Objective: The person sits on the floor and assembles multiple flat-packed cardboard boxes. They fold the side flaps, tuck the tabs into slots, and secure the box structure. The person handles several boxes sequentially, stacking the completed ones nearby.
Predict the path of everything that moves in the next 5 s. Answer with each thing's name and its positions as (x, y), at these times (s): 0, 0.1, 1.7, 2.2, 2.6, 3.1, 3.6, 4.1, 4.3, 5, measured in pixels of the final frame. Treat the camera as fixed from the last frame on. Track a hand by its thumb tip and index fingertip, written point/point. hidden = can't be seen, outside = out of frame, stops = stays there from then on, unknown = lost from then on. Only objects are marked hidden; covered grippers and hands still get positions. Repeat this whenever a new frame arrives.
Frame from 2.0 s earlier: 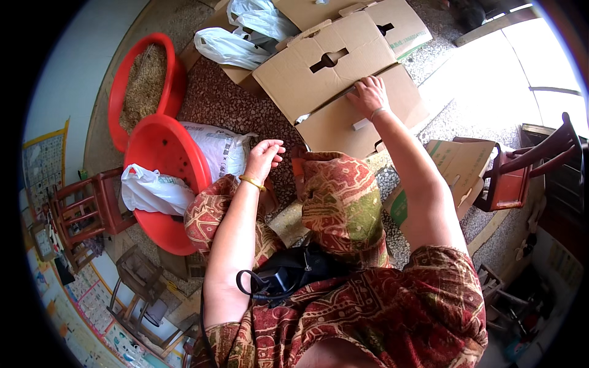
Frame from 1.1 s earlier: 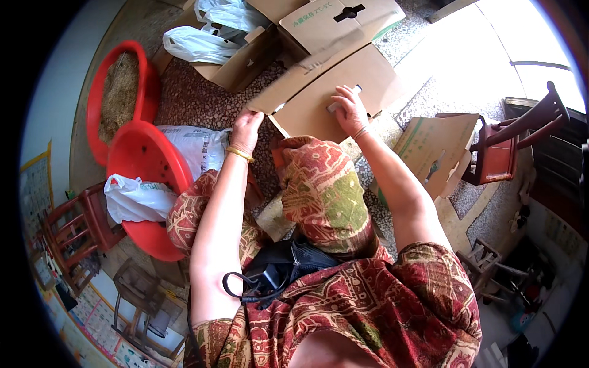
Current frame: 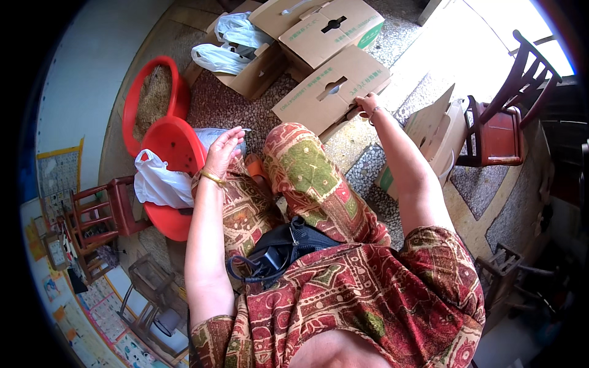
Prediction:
left hand: (236, 136)/(240, 128) (240, 138)/(244, 130) (249, 142)/(254, 135) (249, 143)/(253, 137) unknown
right hand: (354, 97)/(356, 97) (354, 98)/(357, 97) (361, 105)/(366, 104) (361, 107)/(368, 106) (363, 108)/(366, 111) (356, 113)/(366, 112) (351, 114)/(357, 116) (339, 119)/(347, 123) (341, 119)/(347, 123) (343, 114)/(343, 120)

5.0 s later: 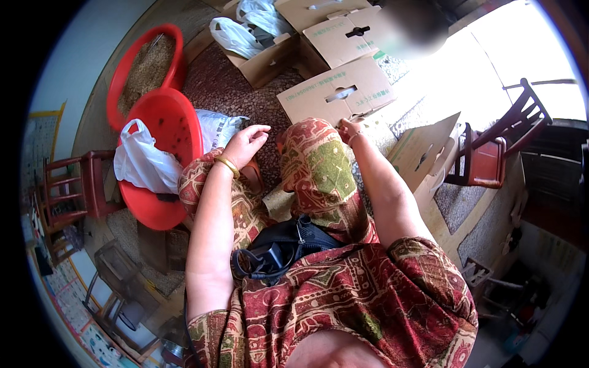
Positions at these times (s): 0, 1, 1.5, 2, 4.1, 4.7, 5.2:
brown cardboard box with green print and white handle: (338, 95) (320, 98) (323, 104) (321, 106) (307, 115) (302, 118) (307, 113)
left hand: (265, 139)/(268, 130) (283, 118)/(283, 115) (319, 130)/(323, 109) (316, 132)/(320, 111) (297, 147)/(303, 121) (275, 140)/(275, 121) (278, 149)/(279, 134)
right hand: (341, 118)/(340, 123) (328, 132)/(322, 135) (343, 131)/(331, 130) (327, 142)/(323, 140) (312, 142)/(315, 142) (319, 135)/(324, 135) (322, 118)/(320, 114)

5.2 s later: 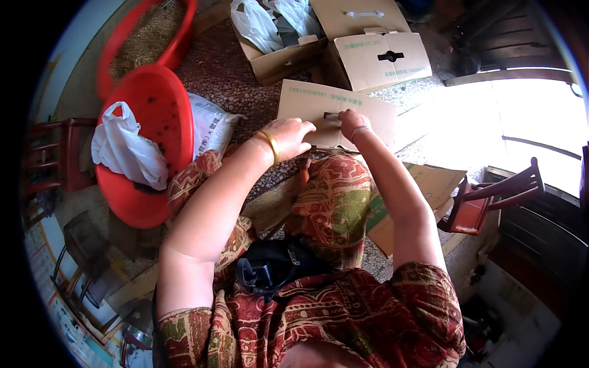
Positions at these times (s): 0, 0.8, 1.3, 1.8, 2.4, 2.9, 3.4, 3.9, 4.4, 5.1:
brown cardboard box with green print and white handle: (337, 117) (361, 125) (364, 133) (364, 132) (362, 133) stops
left hand: (307, 146)/(311, 130) (302, 140)/(305, 123) (311, 146)/(317, 131) (308, 154)/(317, 139) (305, 155)/(314, 139) (304, 156)/(318, 148) (313, 156)/(326, 151) (326, 162)/(332, 151) (318, 168)/(327, 158) (316, 167)/(327, 159)
right hand: (344, 124)/(342, 119) (372, 127)/(373, 124) (361, 161)/(359, 139) (360, 161)/(364, 148) (368, 168)/(368, 168) (374, 159)/(373, 160) (372, 161)/(372, 161) (371, 161)/(374, 161) (368, 164)/(370, 167) (359, 168)/(357, 173)

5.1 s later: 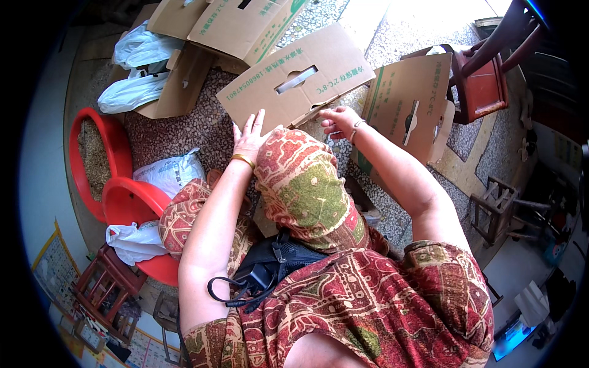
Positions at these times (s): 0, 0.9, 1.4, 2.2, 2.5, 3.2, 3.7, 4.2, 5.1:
brown cardboard box with green print and white handle: (296, 81) (297, 82) (290, 84) (277, 93) (279, 93) (319, 68) (343, 67) (347, 64) (310, 85)
right hand: (320, 112)/(324, 117) (305, 121)/(309, 125) (309, 133)/(315, 133) (306, 80)/(309, 80) (294, 99)/(308, 93) (338, 65)/(349, 54) (366, 69)/(366, 63) (357, 61)/(367, 55) (350, 69)/(348, 67)

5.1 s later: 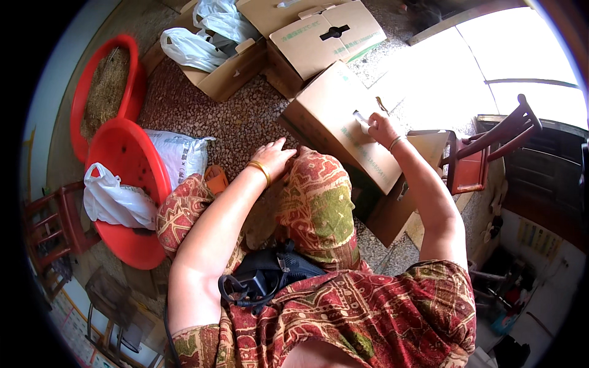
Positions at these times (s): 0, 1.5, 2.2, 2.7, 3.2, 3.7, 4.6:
brown cardboard box with green print and white handle: (348, 126) (369, 106) stops
brown cardboard box with green print and white handle: (405, 191) (405, 191) (391, 169) (392, 187) (388, 194) (376, 181) (384, 190)
left hand: (288, 163)/(293, 150) (265, 160)/(269, 144) (243, 161)/(244, 144) (240, 158)/(239, 142) (246, 131)/(247, 114) (353, 184)/(360, 165) (359, 168)/(353, 155)
right hand: (373, 126)/(371, 124) (416, 166)/(428, 147) (406, 154)/(408, 157) (411, 171)/(410, 168) (386, 155)/(382, 156) (384, 183)/(382, 180) (406, 200)/(399, 205)

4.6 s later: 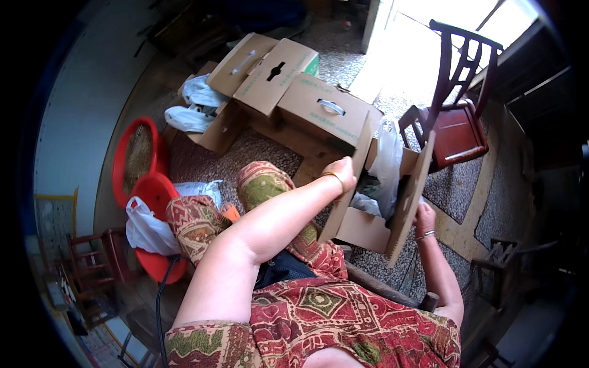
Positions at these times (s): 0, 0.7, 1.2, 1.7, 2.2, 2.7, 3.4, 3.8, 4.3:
brown cardboard box with green print and white handle: (379, 189) (369, 167) (285, 139) (273, 159) (263, 153) (270, 143) (250, 141) (243, 152) (273, 145)
white plastic bag with contents: (385, 166) (356, 144) (254, 136) (234, 158) (209, 147) (227, 148) (227, 151) (239, 157) (299, 140)
left hand: (353, 176)/(346, 166) (335, 148)/(325, 138) (266, 165)/(261, 160) (252, 184)/(254, 182) (265, 160)/(266, 163) (242, 166)/(239, 151) (254, 162)/(255, 161) (263, 185)/(257, 160) (264, 188)/(257, 161)
right hand: (420, 198)/(414, 205) (424, 122)/(417, 134) (312, 99)/(321, 110) (268, 123)/(287, 125) (271, 133)/(284, 130) (287, 111)/(289, 110) (265, 86)/(265, 87) (228, 166)/(205, 158) (297, 158)/(299, 151)

